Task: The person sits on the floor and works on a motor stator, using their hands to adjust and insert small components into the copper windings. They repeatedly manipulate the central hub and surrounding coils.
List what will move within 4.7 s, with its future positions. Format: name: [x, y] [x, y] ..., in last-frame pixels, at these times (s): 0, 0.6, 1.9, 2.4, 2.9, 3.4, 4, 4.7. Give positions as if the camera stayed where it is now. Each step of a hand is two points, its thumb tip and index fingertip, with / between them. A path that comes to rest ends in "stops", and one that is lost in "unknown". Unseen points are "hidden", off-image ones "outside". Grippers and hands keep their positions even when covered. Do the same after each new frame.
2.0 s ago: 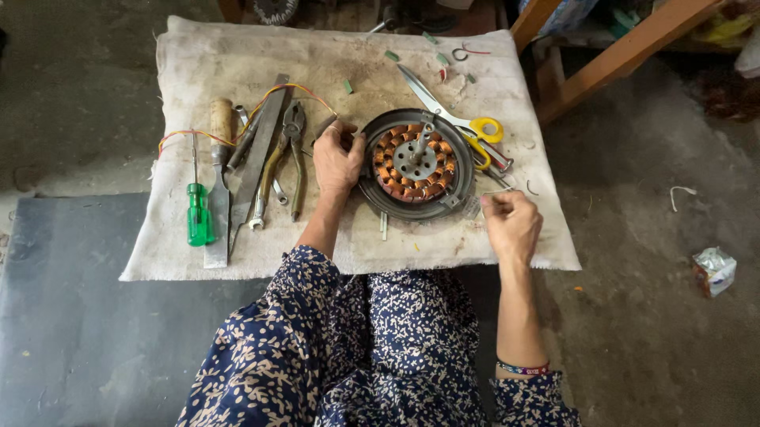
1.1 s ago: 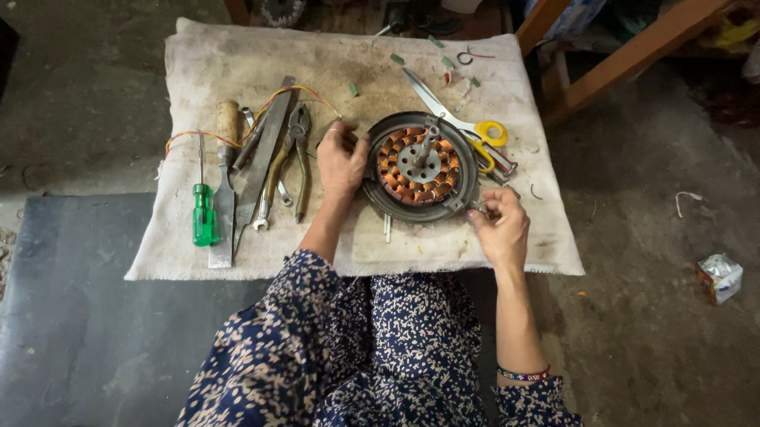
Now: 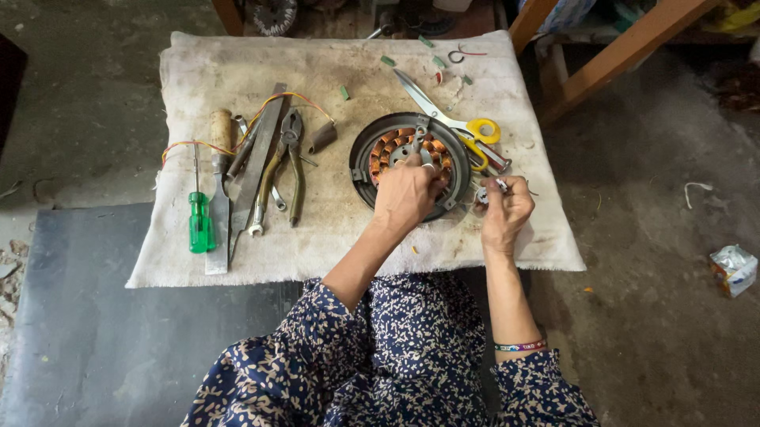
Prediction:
razor blade: [500, 185] [506, 184] [507, 193] [495, 195] [431, 194] [434, 189] stops
left hand: [442, 183]/[437, 178] [432, 175]/[425, 169] [417, 196]/[389, 163] [400, 183]/[378, 158] [391, 178]/[386, 158] stops
right hand: [491, 179]/[491, 184] [495, 178]/[497, 190] [497, 191]/[512, 192] [481, 195]/[488, 192] [436, 199]/[438, 188] [435, 193]/[436, 182] [433, 192]/[431, 181] [437, 185]/[437, 179]

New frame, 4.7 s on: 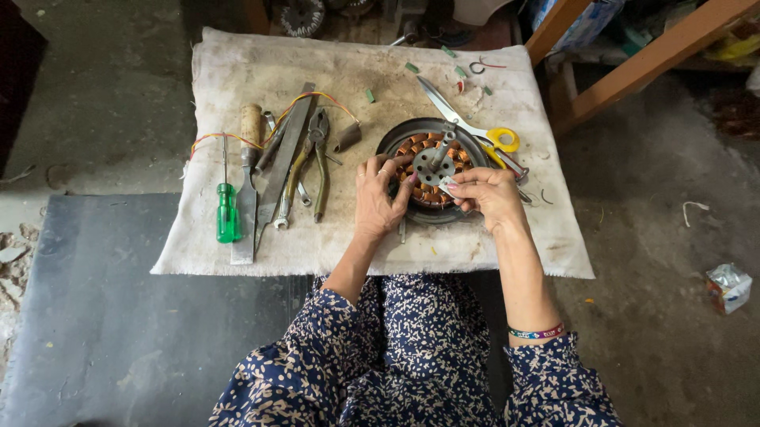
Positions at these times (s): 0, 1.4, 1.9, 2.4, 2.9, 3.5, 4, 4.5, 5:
razor blade: [449, 185] [448, 187] [447, 188] [457, 179] [474, 161] [455, 171] [456, 172] [486, 157] [464, 173]
right hand: [454, 188]/[454, 181] [453, 187]/[451, 180] [452, 187]/[449, 179] [463, 178]/[461, 171] [478, 168]/[479, 156] [446, 179]/[459, 169] [449, 176]/[458, 172] [478, 165]/[489, 159] [446, 184]/[465, 171]

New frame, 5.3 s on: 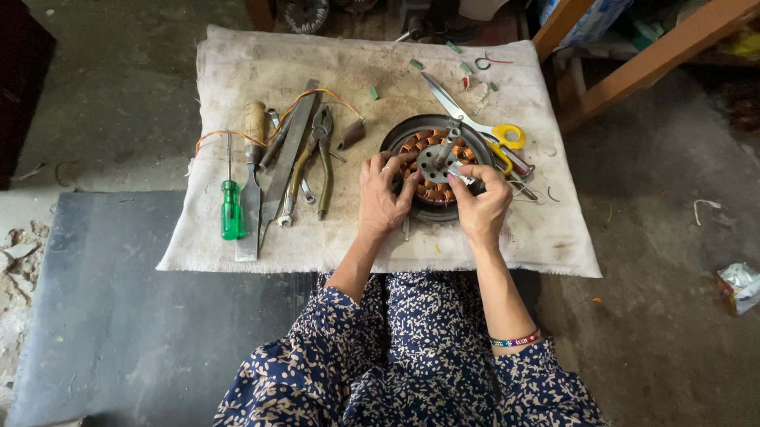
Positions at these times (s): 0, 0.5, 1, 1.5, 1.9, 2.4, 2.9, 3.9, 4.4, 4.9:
razor blade: [460, 172] [471, 170] [463, 180] [455, 188] [451, 184] [452, 185] [457, 182] [507, 181] [498, 187] [502, 185]
left hand: [418, 175]/[412, 156] [417, 176]/[412, 156] [417, 176]/[412, 156] [417, 176]/[412, 156] [417, 176]/[412, 156] [417, 177]/[412, 156] [419, 176]/[413, 156] [400, 162]/[395, 148] [432, 184]/[427, 161] [429, 181]/[425, 180]
right hand: [452, 177]/[462, 171] [462, 171]/[471, 166] [465, 184]/[471, 178] [460, 185]/[467, 175] [455, 183]/[458, 175] [455, 181]/[456, 174] [462, 180]/[461, 174] [516, 181]/[520, 177] [506, 185]/[509, 181] [508, 183]/[514, 177]

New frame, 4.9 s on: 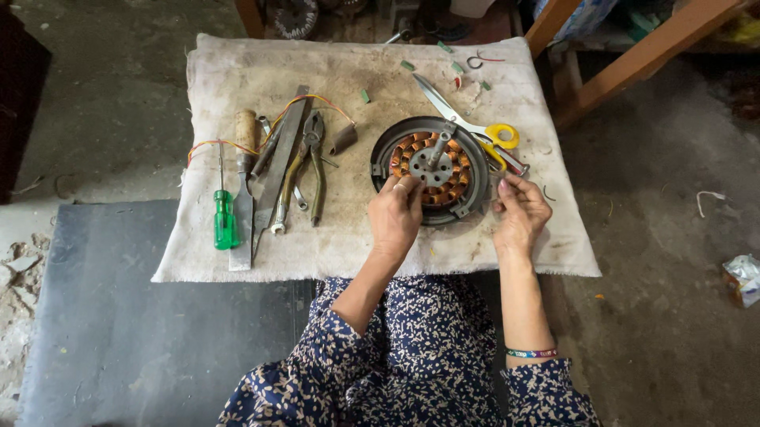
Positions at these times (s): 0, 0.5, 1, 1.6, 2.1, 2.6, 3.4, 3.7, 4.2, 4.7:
razor blade: [496, 184] [441, 168] [425, 176] [421, 179] [424, 183] [452, 170] [440, 176] [428, 177] [426, 179] [422, 179]
left hand: [421, 184]/[418, 183] [418, 210]/[398, 177] [414, 207]/[391, 177] [413, 211]/[397, 182] [408, 217]/[402, 187] [424, 222]/[416, 192] [435, 225]/[435, 199] [420, 225]/[410, 197] [416, 218]/[407, 190] [408, 215]/[407, 192]
right hand: [502, 182]/[509, 176] [441, 175]/[444, 167] [428, 180]/[429, 175] [427, 181]/[426, 176] [427, 186]/[424, 181] [455, 177]/[456, 171] [445, 183]/[442, 172] [435, 181]/[433, 171] [433, 182]/[433, 176] [430, 183]/[428, 175]

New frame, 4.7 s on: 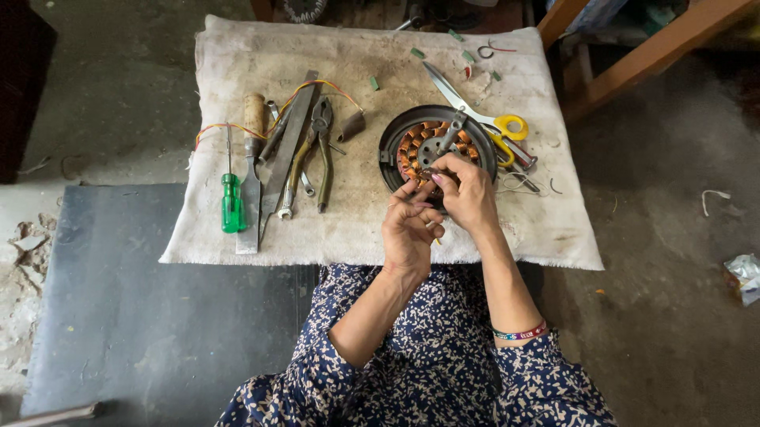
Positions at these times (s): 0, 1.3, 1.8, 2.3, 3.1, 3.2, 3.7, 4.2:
razor blade: [431, 171] [456, 173] [448, 177] [446, 175] [438, 182] [436, 182] [443, 174] [435, 178]
left hand: [416, 206]/[415, 183] [425, 219]/[426, 194] [436, 215]/[435, 187] [431, 213]/[428, 186] [413, 212]/[417, 192] [411, 213]/[416, 192] [414, 213]/[413, 188] [414, 207]/[416, 184]
right hand: [438, 175]/[437, 167] [455, 179]/[454, 180] [454, 181]/[458, 176] [452, 180]/[453, 177] [443, 184]/[442, 182] [443, 185]/[441, 183] [448, 177]/[449, 173] [442, 180]/[443, 178]

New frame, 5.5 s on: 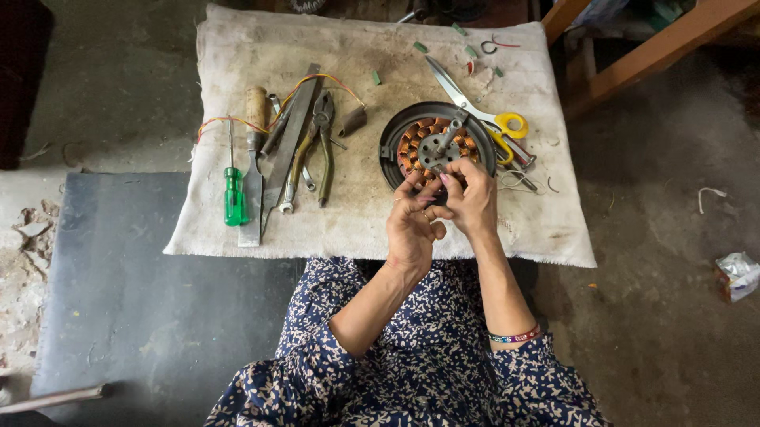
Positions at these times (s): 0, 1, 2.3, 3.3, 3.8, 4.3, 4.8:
left hand: [420, 201]/[419, 173] [428, 203]/[423, 190] [443, 193]/[451, 200] [444, 195]/[449, 196] stops

